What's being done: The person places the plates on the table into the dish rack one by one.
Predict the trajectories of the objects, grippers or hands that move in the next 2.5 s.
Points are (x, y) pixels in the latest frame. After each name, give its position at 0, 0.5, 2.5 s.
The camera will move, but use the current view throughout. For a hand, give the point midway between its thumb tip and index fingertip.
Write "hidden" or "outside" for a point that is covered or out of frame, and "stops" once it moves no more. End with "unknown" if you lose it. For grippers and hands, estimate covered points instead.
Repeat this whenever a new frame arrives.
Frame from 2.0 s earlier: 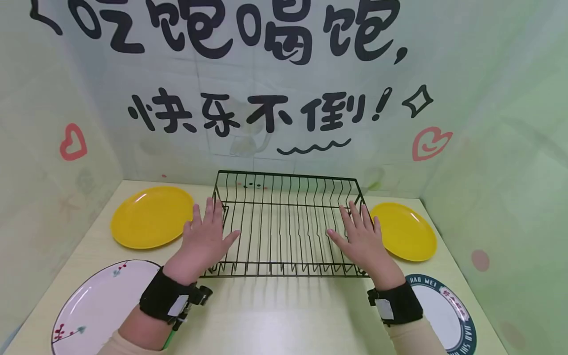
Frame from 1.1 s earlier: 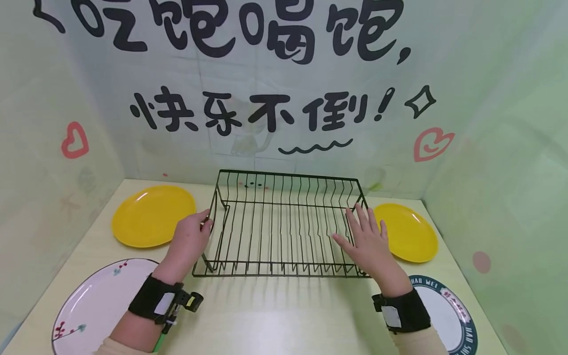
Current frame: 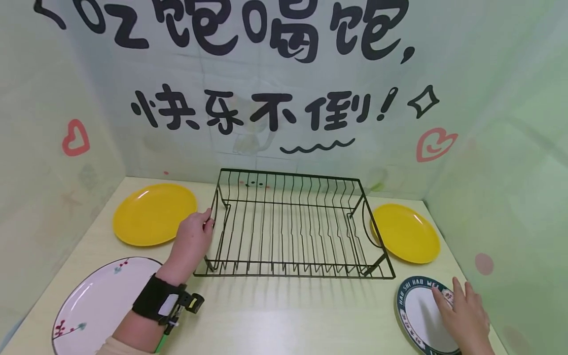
right hand: (436, 277) (446, 297) unknown

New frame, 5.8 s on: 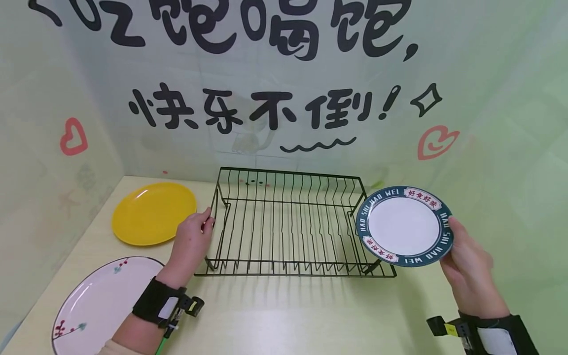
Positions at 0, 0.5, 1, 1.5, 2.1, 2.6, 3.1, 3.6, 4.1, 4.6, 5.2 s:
small white plate with teal lettered rim: hidden (399, 212) (402, 210) (392, 207) (379, 207) (373, 211) (369, 218) (367, 221) (365, 224) (362, 228) (362, 228)

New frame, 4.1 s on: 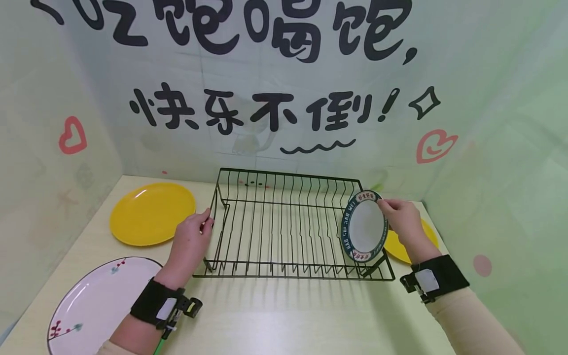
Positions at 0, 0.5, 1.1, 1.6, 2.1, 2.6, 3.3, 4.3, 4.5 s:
right hand: (371, 200) (369, 203) (368, 203) (367, 204) (367, 203) (369, 203) (376, 233) stops

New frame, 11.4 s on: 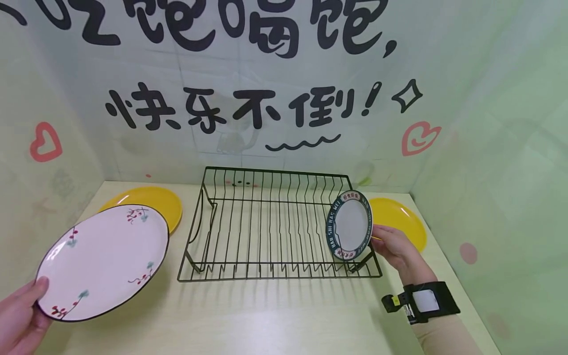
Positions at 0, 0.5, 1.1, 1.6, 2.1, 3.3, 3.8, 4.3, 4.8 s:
large white plate with floral pattern: hidden hidden (191, 243) (216, 243) (239, 244) (258, 246) (262, 244) (266, 245) (270, 247)
right hand: (358, 224) (360, 225) (359, 224) (359, 226) (362, 223) (311, 229) (303, 229) (307, 229) (311, 231)

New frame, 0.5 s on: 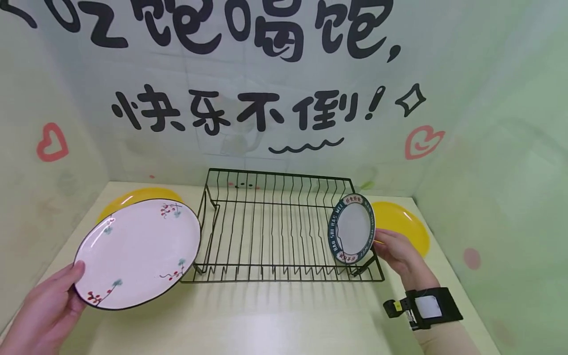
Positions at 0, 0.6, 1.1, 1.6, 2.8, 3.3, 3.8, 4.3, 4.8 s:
large white plate with floral pattern: hidden (194, 244) (219, 244) (242, 246) (261, 248) (264, 246) (268, 246) (273, 249) (280, 248)
right hand: (363, 228) (362, 227) (362, 229) (365, 226) (314, 232) (306, 232) (309, 231) (314, 233) (320, 234)

